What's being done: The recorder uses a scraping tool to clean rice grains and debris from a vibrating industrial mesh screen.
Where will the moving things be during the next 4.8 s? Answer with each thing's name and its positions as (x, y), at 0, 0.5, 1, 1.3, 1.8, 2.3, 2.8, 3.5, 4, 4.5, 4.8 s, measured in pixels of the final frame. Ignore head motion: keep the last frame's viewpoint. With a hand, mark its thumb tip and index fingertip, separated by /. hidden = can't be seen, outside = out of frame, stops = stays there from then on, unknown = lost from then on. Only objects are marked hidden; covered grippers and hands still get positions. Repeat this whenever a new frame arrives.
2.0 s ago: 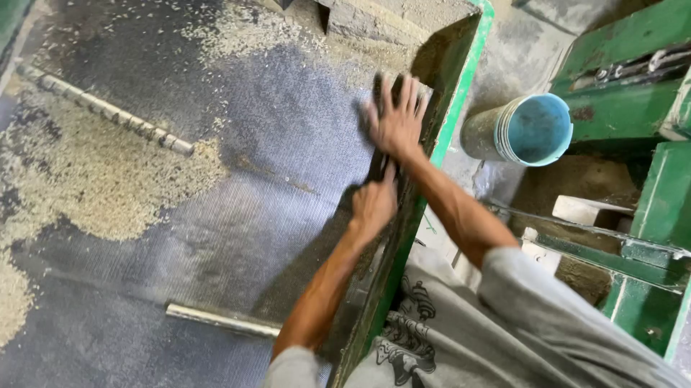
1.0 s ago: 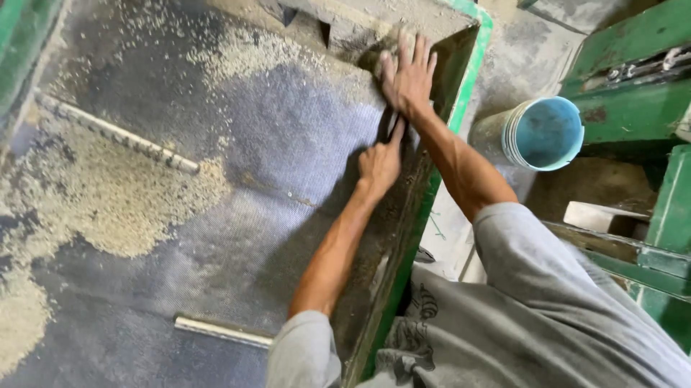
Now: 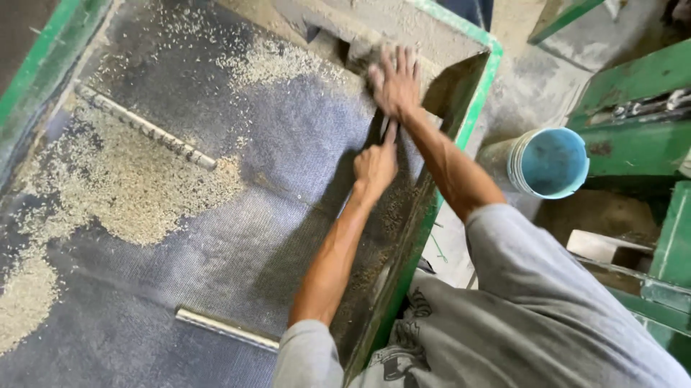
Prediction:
dark long-handled scraping tool: (385, 124) (388, 145) (396, 183) (380, 185) (372, 126) (364, 138) (365, 157) (335, 78) (359, 200) (318, 80) (343, 182)
left hand: (393, 145)/(391, 117) (393, 175)/(392, 143) (404, 212)/(402, 183) (390, 206)/(387, 179) (384, 148)/(377, 122) (374, 164)/(370, 134) (374, 189)/(369, 155) (346, 108)/(340, 72) (375, 232)/(364, 193) (335, 112)/(323, 75) (351, 209)/(346, 174)
right hand: (371, 67)/(384, 41) (373, 90)/(385, 64) (379, 131)/(393, 109) (363, 126)/(379, 96) (350, 66)/(363, 35) (341, 82)/(354, 52) (337, 104)/(349, 74) (307, 20)/outside (325, 155)/(335, 120) (285, 21)/outside (311, 134)/(320, 99)

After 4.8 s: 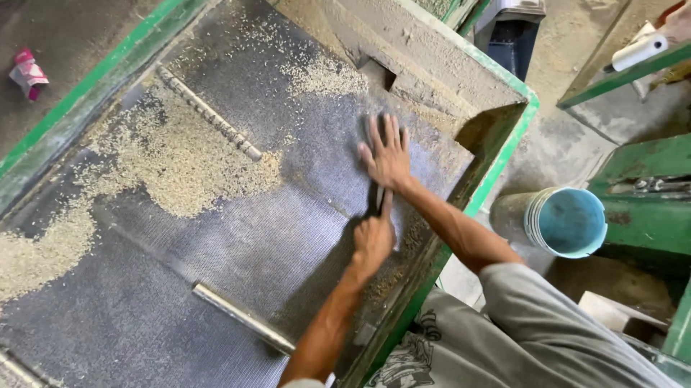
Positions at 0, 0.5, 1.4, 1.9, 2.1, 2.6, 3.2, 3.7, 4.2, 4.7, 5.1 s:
dark long-handled scraping tool: (381, 194) (365, 91) (363, 128) (374, 155) (386, 208) (366, 90) (358, 226) (366, 89) (399, 221) (389, 106) (392, 218)
left hand: (382, 222)/(386, 187) (374, 123)/(368, 89) (373, 163)/(367, 124) (386, 186)/(379, 151) (399, 238)/(389, 199) (378, 124)/(370, 87) (362, 254)/(365, 213) (371, 122)/(370, 85) (404, 252)/(402, 212) (399, 142)/(393, 107) (398, 248)/(398, 210)
right hand: (361, 145)/(375, 116) (346, 38)/(360, 14) (340, 77)/(353, 50) (350, 104)/(361, 75) (360, 162)/(373, 131) (344, 39)/(356, 14) (332, 181)/(342, 150) (347, 35)/(359, 11) (376, 174)/(389, 146) (368, 54)/(376, 31) (369, 171)/(381, 142)

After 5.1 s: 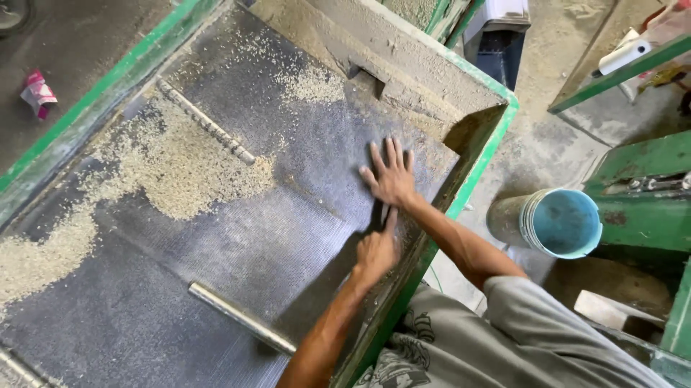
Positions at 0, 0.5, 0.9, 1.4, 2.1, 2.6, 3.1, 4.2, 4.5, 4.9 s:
dark long-handled scraping tool: (385, 212) (384, 120) (385, 187) (394, 193) (371, 244) (418, 169) (388, 221) (314, 114) (330, 209) (306, 161)
left hand: (393, 241)/(392, 205) (391, 153)/(389, 115) (387, 219)/(393, 183) (388, 223)/(402, 193) (367, 277)/(381, 242) (411, 194)/(425, 166) (379, 253)/(397, 218) (309, 144)/(321, 109) (329, 239)/(343, 204) (305, 187)/(315, 151)
right hand: (362, 168)/(373, 140) (366, 71)/(377, 51) (373, 141)/(382, 120) (388, 141)/(402, 119) (363, 192)/(378, 169) (413, 112)/(431, 95) (378, 172)/(394, 150) (293, 64)/(298, 36) (314, 161)/(317, 133) (283, 111)/(285, 85)

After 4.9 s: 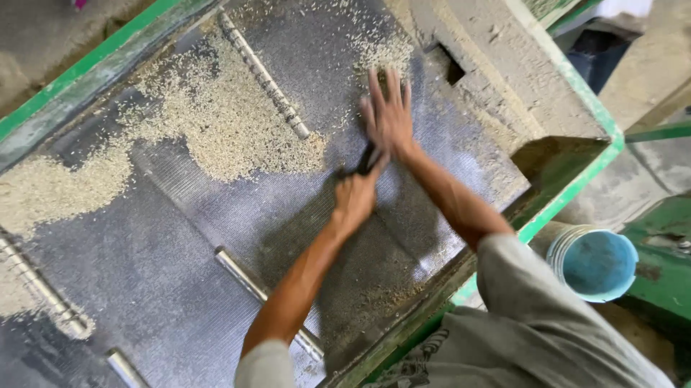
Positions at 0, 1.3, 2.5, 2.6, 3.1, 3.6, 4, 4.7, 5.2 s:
dark long-handled scraping tool: (371, 158) (331, 116) (354, 146) (358, 183) (327, 263) (322, 139) (305, 212) (215, 164) (287, 224)
left hand: (361, 182)/(384, 150) (344, 141)/(332, 110) (365, 171)/(358, 142) (368, 210)/(363, 179) (329, 292)/(328, 261) (334, 165)/(323, 133) (301, 234)/(309, 201) (217, 192)/(213, 159) (284, 241)/(296, 219)
right hand: (363, 97)/(372, 67) (308, 52)/(313, 20) (333, 95)/(335, 64) (339, 136)/(342, 104) (317, 216)/(323, 184) (312, 75)/(319, 45) (296, 162)/(295, 128) (186, 114)/(177, 78) (279, 183)/(283, 151)

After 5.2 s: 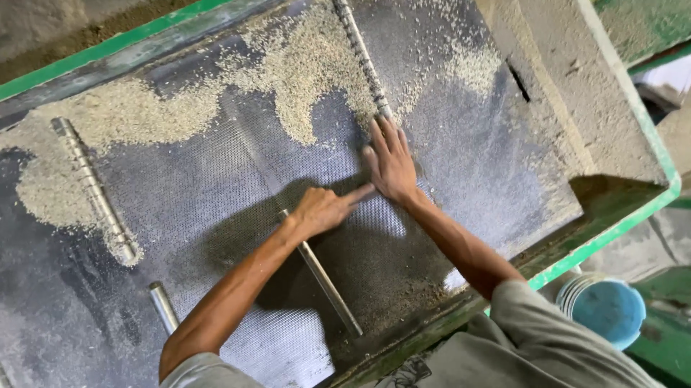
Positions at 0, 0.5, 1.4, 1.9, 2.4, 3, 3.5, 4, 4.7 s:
dark long-handled scraping tool: (365, 189) (324, 164) (356, 208) (356, 207) (357, 207) (383, 192) (384, 158) (380, 201) (374, 217)
left hand: (355, 206)/(376, 185) (318, 188)/(326, 156) (349, 233)/(359, 203) (345, 229)/(361, 200) (349, 227)/(365, 193) (371, 220)/(385, 186) (379, 191)/(388, 153) (375, 232)/(384, 194) (373, 247)/(373, 209)
right hand: (370, 148)/(378, 119) (315, 121)/(318, 88) (353, 169)/(351, 141) (348, 174)/(341, 144) (349, 168)/(351, 132) (374, 137)/(385, 104) (381, 99)/(392, 69) (380, 141)/(396, 113) (381, 153)/(395, 135)

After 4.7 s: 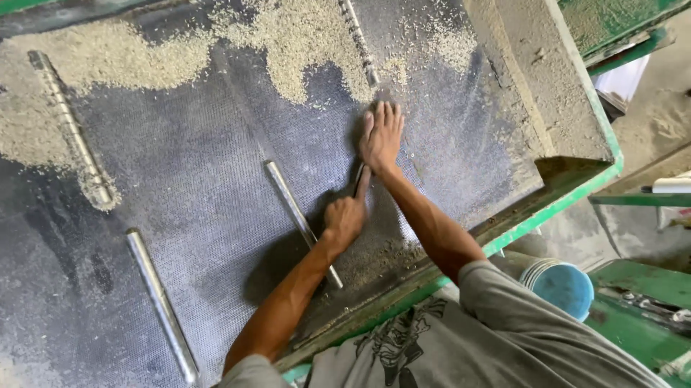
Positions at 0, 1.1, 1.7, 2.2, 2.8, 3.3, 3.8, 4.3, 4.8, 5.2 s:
dark long-handled scraping tool: (361, 177) (364, 182) (373, 115) (373, 211) (377, 94) (378, 207) (402, 122) (390, 224) (409, 147) (407, 200)
left hand: (359, 206)/(360, 169) (361, 209)/(364, 173) (368, 156)/(374, 116) (371, 239)/(371, 202) (375, 130)/(376, 98) (371, 239)/(377, 198) (391, 152)/(403, 115) (377, 254)/(391, 216) (399, 178)/(410, 142) (394, 233)/(407, 191)
right hand: (370, 115)/(383, 101) (371, 125)/(390, 109) (387, 68)/(397, 58) (378, 151)/(395, 134) (386, 39)/(402, 27) (388, 153)/(404, 134) (422, 70)/(438, 58) (407, 172)/(425, 152) (426, 100)/(439, 82) (421, 151)/(438, 132)

